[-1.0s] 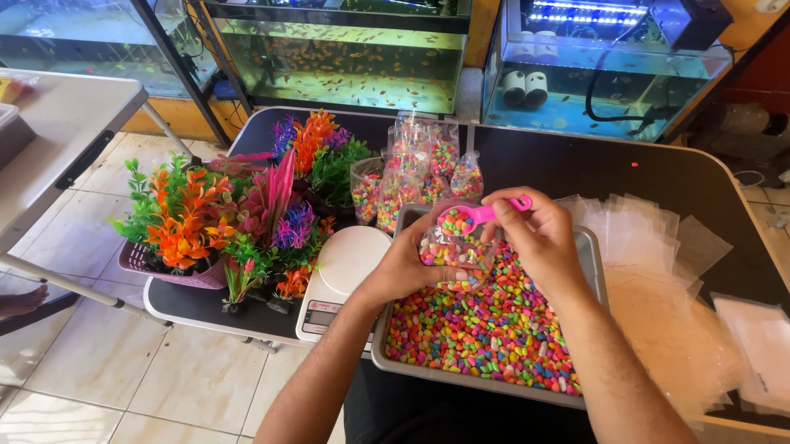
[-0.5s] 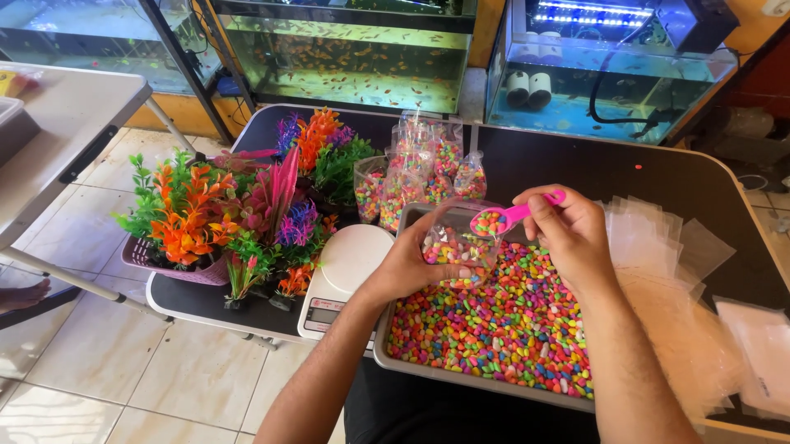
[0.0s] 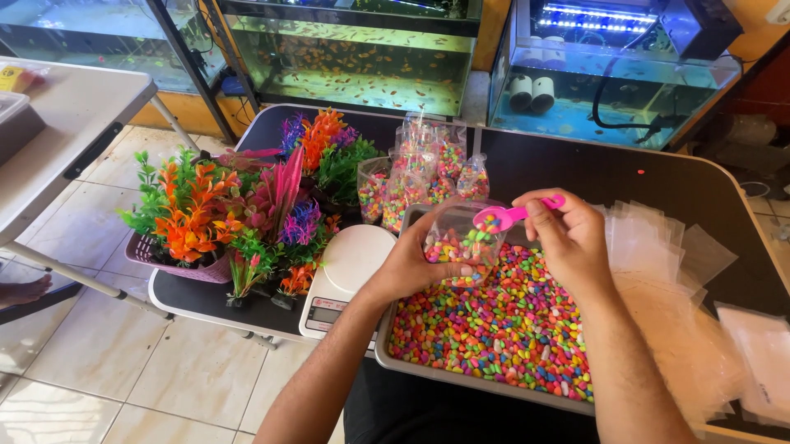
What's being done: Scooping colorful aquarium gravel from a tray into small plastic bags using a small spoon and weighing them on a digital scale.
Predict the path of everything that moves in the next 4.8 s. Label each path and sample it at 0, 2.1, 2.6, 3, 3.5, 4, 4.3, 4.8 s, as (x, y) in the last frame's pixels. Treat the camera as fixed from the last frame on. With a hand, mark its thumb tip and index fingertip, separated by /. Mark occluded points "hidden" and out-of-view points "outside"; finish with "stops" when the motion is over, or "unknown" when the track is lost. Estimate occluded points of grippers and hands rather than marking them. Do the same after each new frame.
pink plastic spoon: (513, 215) (541, 293) (541, 293) (541, 293) (541, 293) (541, 293) (541, 293) (552, 301)
small clear bag of gravel: (460, 245) (346, 238) (347, 236) (355, 243) (356, 244) (353, 239) (350, 238) (353, 244)
left hand: (479, 274)/(463, 198) (373, 253)/(350, 212) (370, 250)/(337, 202) (363, 251)/(339, 207) (364, 254)/(344, 213) (371, 261)/(332, 206) (373, 264)/(329, 202) (374, 273)/(344, 219)

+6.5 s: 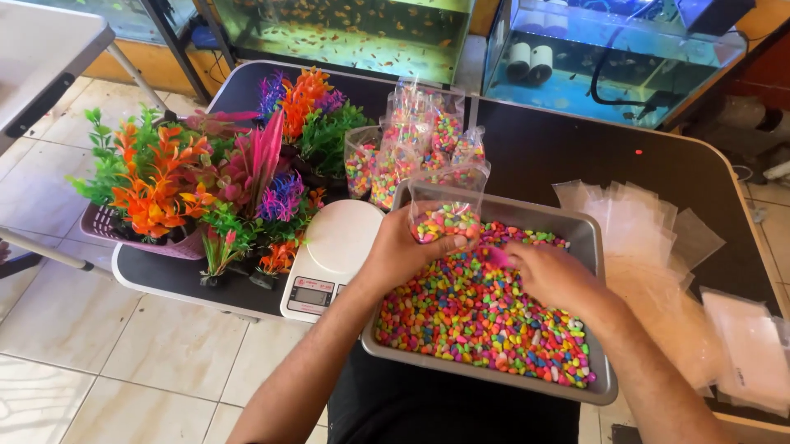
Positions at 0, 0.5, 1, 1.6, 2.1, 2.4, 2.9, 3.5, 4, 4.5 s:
pink plastic spoon: (500, 257) (497, 289) (540, 209) (488, 199) (516, 203) (476, 201) (526, 202) (500, 228) (502, 236) (502, 236)
small clear bag of gravel: (446, 211) (450, 214) (461, 228) (462, 234) (462, 234) (460, 234) (406, 198) (335, 207) (342, 219) (339, 214)
left hand: (474, 244)/(453, 208) (471, 249)/(451, 209) (471, 266)/(462, 220) (472, 275)/(472, 239) (471, 275)/(470, 232) (473, 272)/(473, 231) (440, 238)/(414, 200) (355, 230)/(344, 207) (359, 226)/(353, 203) (353, 233)/(316, 173)
right hand: (520, 266)/(505, 257) (514, 284)/(494, 286) (555, 204)/(545, 225) (510, 194)/(500, 203) (534, 195)/(525, 200) (515, 206)/(497, 199) (538, 209)/(532, 201) (514, 234)/(507, 225) (513, 239)/(507, 233) (514, 240)/(507, 235)

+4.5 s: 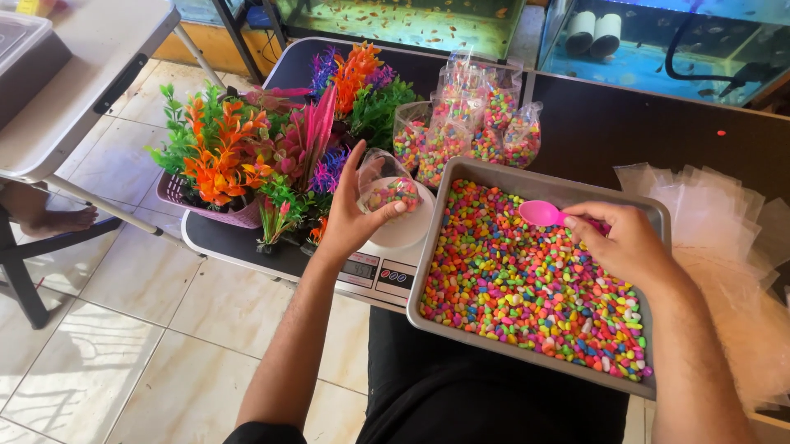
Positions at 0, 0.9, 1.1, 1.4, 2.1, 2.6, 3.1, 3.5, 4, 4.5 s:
pink plastic spoon: (555, 216) (554, 219) (554, 218) (555, 218) (528, 225) (528, 285) (599, 236) (567, 179) (570, 183) (542, 189)
small clear bag of gravel: (388, 186) (387, 187) (387, 188) (388, 188) (432, 181) (494, 196) (515, 214) (515, 217) (511, 214) (506, 213)
left hand: (402, 205)/(367, 145) (404, 217)/(363, 146) (408, 220)/(368, 148) (412, 222)/(390, 168) (470, 222)/(446, 167) (521, 238)/(503, 186) (519, 253)/(506, 204) (530, 257)/(516, 209) stops
right hand: (569, 220)/(560, 215) (568, 222)/(559, 216) (567, 221)/(558, 216) (569, 221)/(559, 216) (544, 242)/(534, 232) (536, 278)/(526, 284) (605, 230)/(604, 252) (584, 181)/(569, 192) (582, 187)/(570, 194) (565, 193)/(556, 200)

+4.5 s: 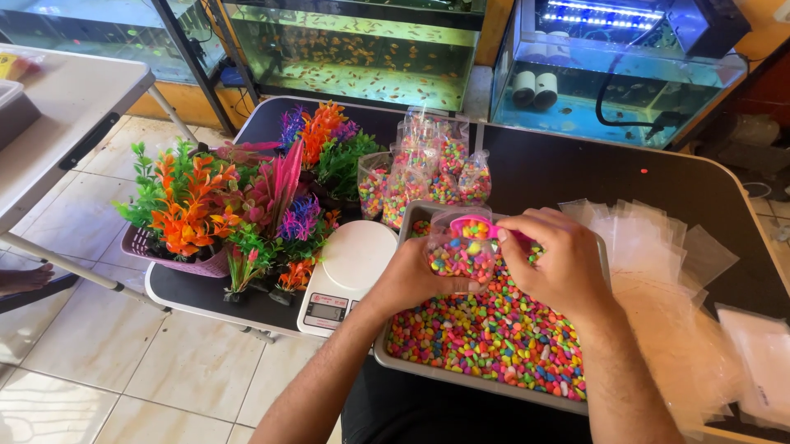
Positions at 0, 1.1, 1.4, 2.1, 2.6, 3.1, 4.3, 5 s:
pink plastic spoon: (486, 228) (520, 218) (530, 229) (562, 216) (531, 220) (534, 234) (563, 223) (540, 228)
small clear bag of gravel: (460, 250) (459, 245) (457, 250) (467, 251) (447, 232) (442, 237) (444, 238) (351, 215)
left hand: (483, 290)/(468, 245) (478, 288)/(471, 248) (473, 282)/(470, 238) (468, 290)/(473, 250) (459, 270)/(451, 235) (455, 268)/(451, 226) (460, 280)/(454, 238) (372, 243)/(353, 215)
right hand: (506, 230)/(500, 237) (498, 244)/(501, 225) (477, 230)/(508, 248) (502, 221)/(541, 246) (467, 251)/(522, 247) (461, 253)/(516, 254) (497, 224)/(544, 248) (499, 223)/(499, 233)

